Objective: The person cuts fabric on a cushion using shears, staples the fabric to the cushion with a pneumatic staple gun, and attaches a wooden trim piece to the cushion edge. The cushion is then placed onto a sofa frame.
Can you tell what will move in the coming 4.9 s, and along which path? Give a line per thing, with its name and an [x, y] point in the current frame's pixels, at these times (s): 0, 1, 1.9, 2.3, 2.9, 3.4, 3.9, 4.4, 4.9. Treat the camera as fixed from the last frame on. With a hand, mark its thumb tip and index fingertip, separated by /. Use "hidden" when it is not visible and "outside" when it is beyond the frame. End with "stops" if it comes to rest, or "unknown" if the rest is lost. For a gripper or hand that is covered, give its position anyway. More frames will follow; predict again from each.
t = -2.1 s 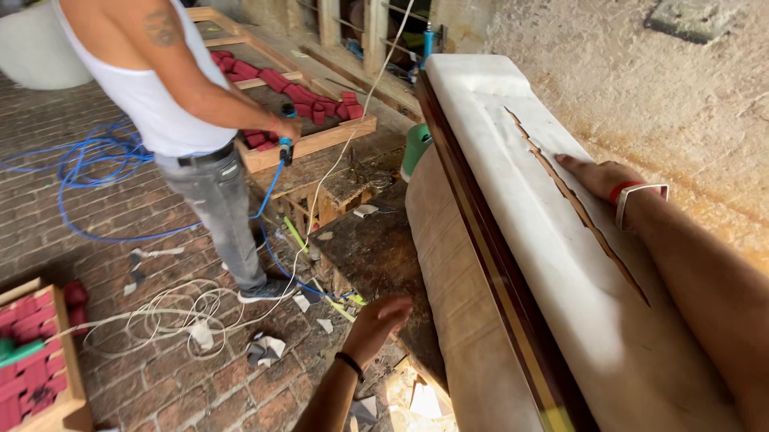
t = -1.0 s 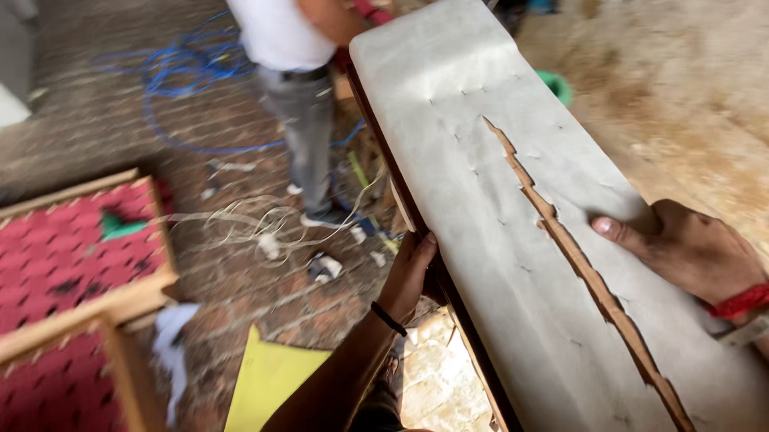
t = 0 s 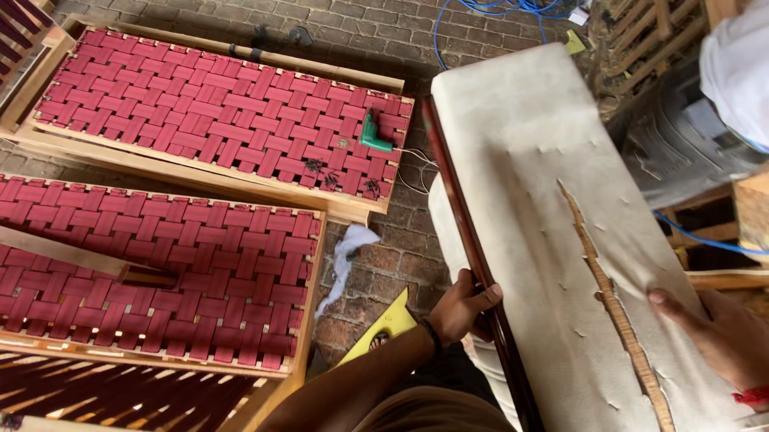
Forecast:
grey upholstered armrest base with dark wooden trim: [565, 264] outside outside outside outside outside outside outside outside
left hand: [494, 286]/[482, 286] [518, 12]/[504, 32] outside outside outside outside outside outside outside
right hand: [660, 298]/[688, 325] [606, 28]/[619, 53] outside outside outside outside outside outside outside

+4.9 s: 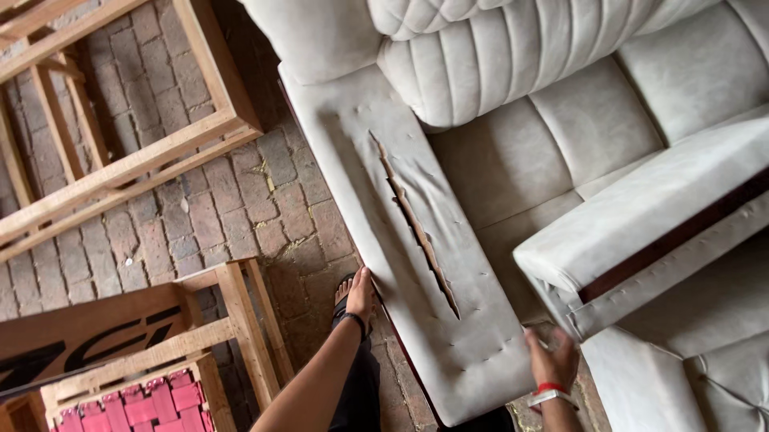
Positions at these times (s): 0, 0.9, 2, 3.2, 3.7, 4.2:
grey upholstered armrest base with dark wooden trim: [402, 246] [362, 309] stops
grey padded armrest top cushion: [655, 228] [710, 312] [429, 228] [423, 239] [404, 254] [417, 265]
left hand: [362, 265]/[363, 262] [450, 273]/[464, 285] [397, 240]/[363, 238] [439, 223]/[403, 159] [446, 245]/[459, 205] [523, 330]/[511, 319]
right hand: [531, 324]/[552, 326] outside [523, 314]/[540, 292] [444, 303]/[481, 272] [440, 403]/[456, 404] outside/[445, 419]

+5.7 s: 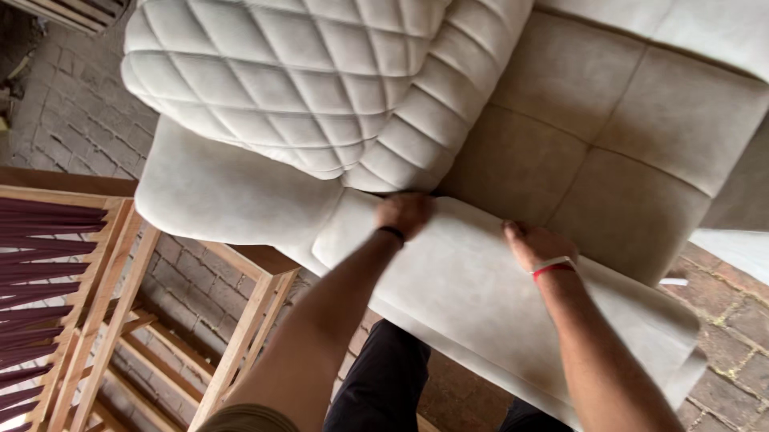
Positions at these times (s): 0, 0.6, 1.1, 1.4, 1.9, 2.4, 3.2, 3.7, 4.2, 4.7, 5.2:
grey padded armrest top cushion: [499, 288] [488, 304] [495, 297] [493, 303] [491, 303] [492, 315] [506, 314] [502, 317] [500, 298] [497, 293] [485, 301]
left hand: [430, 202]/[424, 214] [421, 229]/[412, 240] [425, 225]/[414, 237] [428, 226]/[418, 236] [418, 289]/[421, 251] [417, 285]/[420, 245] [470, 243]/[470, 226] [458, 245]/[466, 223] [360, 284]/[368, 249] [391, 277]/[366, 251] [380, 259]/[360, 242]
right hand: [510, 227]/[514, 235] [503, 252]/[517, 245] [497, 245]/[517, 235] [499, 229]/[510, 252] [476, 291]/[510, 267] [499, 315]/[529, 290] [686, 385]/[706, 404] [679, 375]/[688, 391] [741, 353]/[750, 367] [683, 333]/[672, 346] [674, 337]/[645, 342]

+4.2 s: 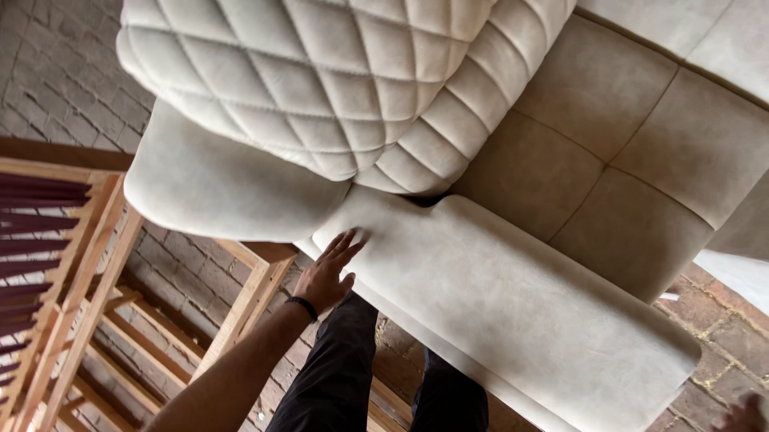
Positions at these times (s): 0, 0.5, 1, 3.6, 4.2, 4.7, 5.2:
grey padded armrest top cushion: [499, 300] [495, 293] [479, 299] [431, 265] stops
left hand: [354, 274]/[365, 238] [386, 269]/[361, 239] [375, 248]/[355, 230] unknown
right hand: [725, 367]/[728, 380] [670, 343]/[656, 353] [661, 346]/[630, 347] [424, 278]/[407, 233] [414, 266]/[402, 226] [413, 261]/[399, 222] [456, 247]/[432, 217]

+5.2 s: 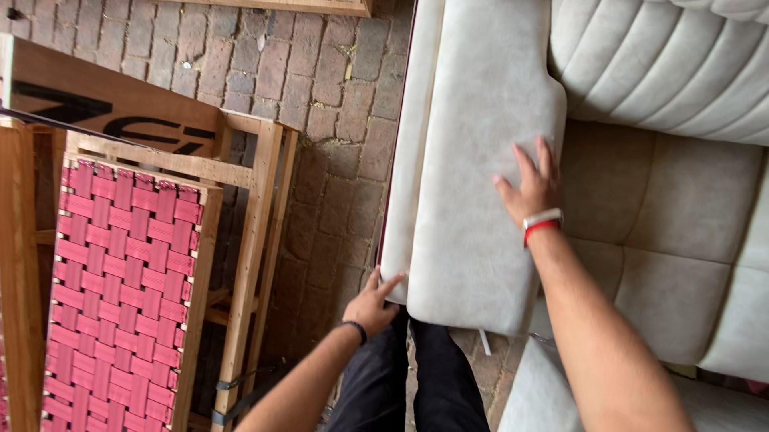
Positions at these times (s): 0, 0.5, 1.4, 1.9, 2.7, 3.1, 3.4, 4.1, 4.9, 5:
left hand: [396, 307]/[402, 274] [394, 293]/[401, 267] [387, 268]/[389, 262] [371, 156]/[375, 155] outside outside outside [413, 2]/[428, 42] outside/[437, 12] outside/[436, 11]
right hand: [495, 180]/[518, 143] [490, 324]/[488, 314] [529, 281]/[519, 291] outside outside outside outside outside/[431, 13] outside/[420, 8] outside/[421, 1]

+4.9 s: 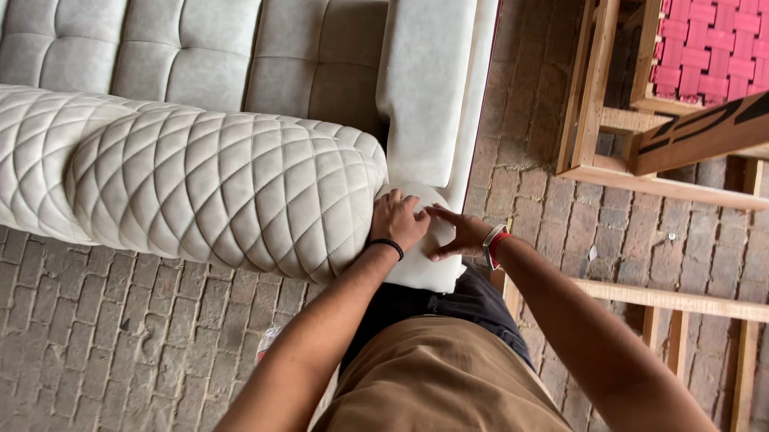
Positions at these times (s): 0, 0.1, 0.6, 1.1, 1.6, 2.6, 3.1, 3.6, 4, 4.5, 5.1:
grey padded armrest top cushion: [424, 72] [424, 72] [424, 72] [424, 72] [424, 72] [380, 38] [386, 40] [376, 11] outside outside outside
left hand: [424, 211]/[416, 201] [423, 213]/[417, 202] [421, 185]/[414, 178] [453, 190]/[438, 186] [445, 112]/[435, 121] [420, 127]/[436, 164] [424, 130]/[436, 167] outside/[386, 21] outside/[379, 18] [368, 2]/[379, 18] [369, 1]/[378, 11]
right hand: [433, 262]/[427, 204] [432, 264]/[427, 203] [495, 185]/[489, 174] [543, 36]/[534, 41] outside outside outside outside outside outside/[441, 1] outside

